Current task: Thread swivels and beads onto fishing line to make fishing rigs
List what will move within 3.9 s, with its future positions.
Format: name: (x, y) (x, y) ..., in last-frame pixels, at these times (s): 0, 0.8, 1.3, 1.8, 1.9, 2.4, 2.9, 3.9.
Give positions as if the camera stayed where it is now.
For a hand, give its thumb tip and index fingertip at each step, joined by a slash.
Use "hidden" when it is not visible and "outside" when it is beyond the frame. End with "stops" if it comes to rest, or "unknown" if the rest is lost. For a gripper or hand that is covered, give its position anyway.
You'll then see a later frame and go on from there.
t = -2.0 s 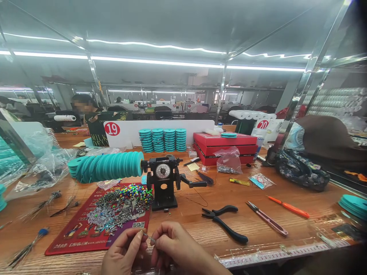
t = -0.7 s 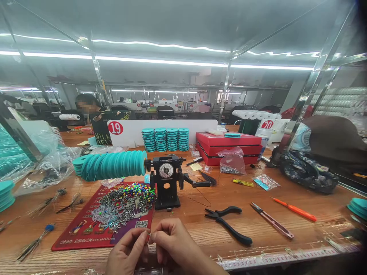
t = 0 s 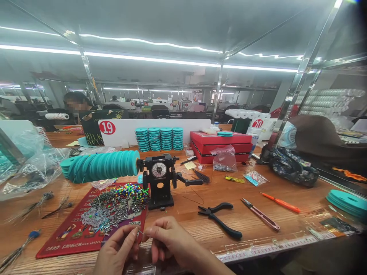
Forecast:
thin fishing line with beads: (142, 232) (135, 235) (125, 228) (119, 226) (119, 227) (127, 230) (126, 233) (132, 239)
left hand: (141, 230)/(140, 229) (129, 224)/(129, 223) (126, 225)/(126, 226) (113, 226)/(113, 226) (118, 227)/(117, 229) (120, 228)/(123, 225) (121, 232)/(119, 222) (119, 240)/(112, 225)
right hand: (147, 227)/(145, 244) (145, 244)/(141, 252) (127, 233)/(124, 237) (127, 229)/(128, 235) (127, 227)/(128, 233) (136, 232)/(136, 236) (136, 236)/(131, 240) (136, 242)/(136, 245)

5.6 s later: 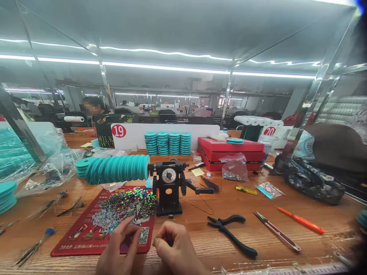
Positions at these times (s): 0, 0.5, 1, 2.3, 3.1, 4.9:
thin fishing line with beads: (153, 241) (156, 241) (156, 241) (173, 231) (174, 232) (168, 224)
small metal swivel: hidden hidden (141, 226) (163, 217) (164, 218) hidden
left hand: (143, 232)/(131, 218) (144, 233)/(137, 218) (141, 234)/(144, 228) (165, 216)/(154, 206) (166, 220)/(157, 209) unknown
right hand: (157, 242)/(159, 246) (162, 242)/(162, 245) (162, 241)/(162, 246) (177, 235)/(179, 239) (179, 235)/(180, 240) (167, 225)/(161, 234)

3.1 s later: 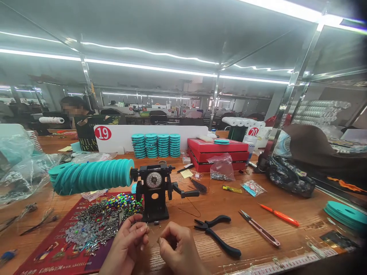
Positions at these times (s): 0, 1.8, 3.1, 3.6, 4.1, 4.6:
thin fishing line with beads: (157, 240) (151, 232) (153, 245) (149, 253) stops
small metal swivel: (147, 225) hidden (152, 246) (148, 254) (149, 260) (150, 259)
right hand: (162, 243)/(163, 248) (150, 233)/(144, 243) (158, 238)/(153, 235) (154, 259)/(150, 260) (151, 251)/(149, 258) (152, 256)/(149, 262)

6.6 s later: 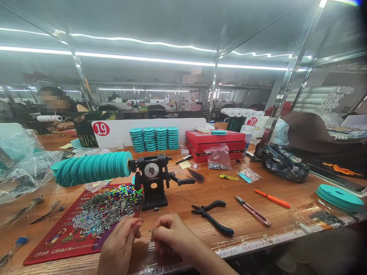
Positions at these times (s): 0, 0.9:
left hand: (140, 227)/(142, 229) (149, 234)/(151, 230)

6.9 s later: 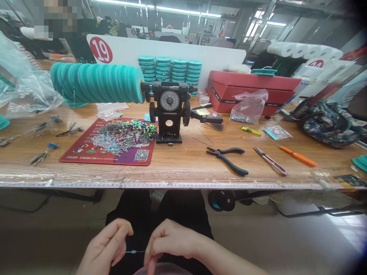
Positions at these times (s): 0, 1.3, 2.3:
thin fishing line with beads: (135, 251) (132, 246) (138, 243)
left hand: (130, 228)/(131, 241) (126, 216)/(129, 223) (129, 215)/(133, 222)
right hand: (154, 255)/(144, 268) (142, 253)/(135, 259) (147, 246)/(143, 252)

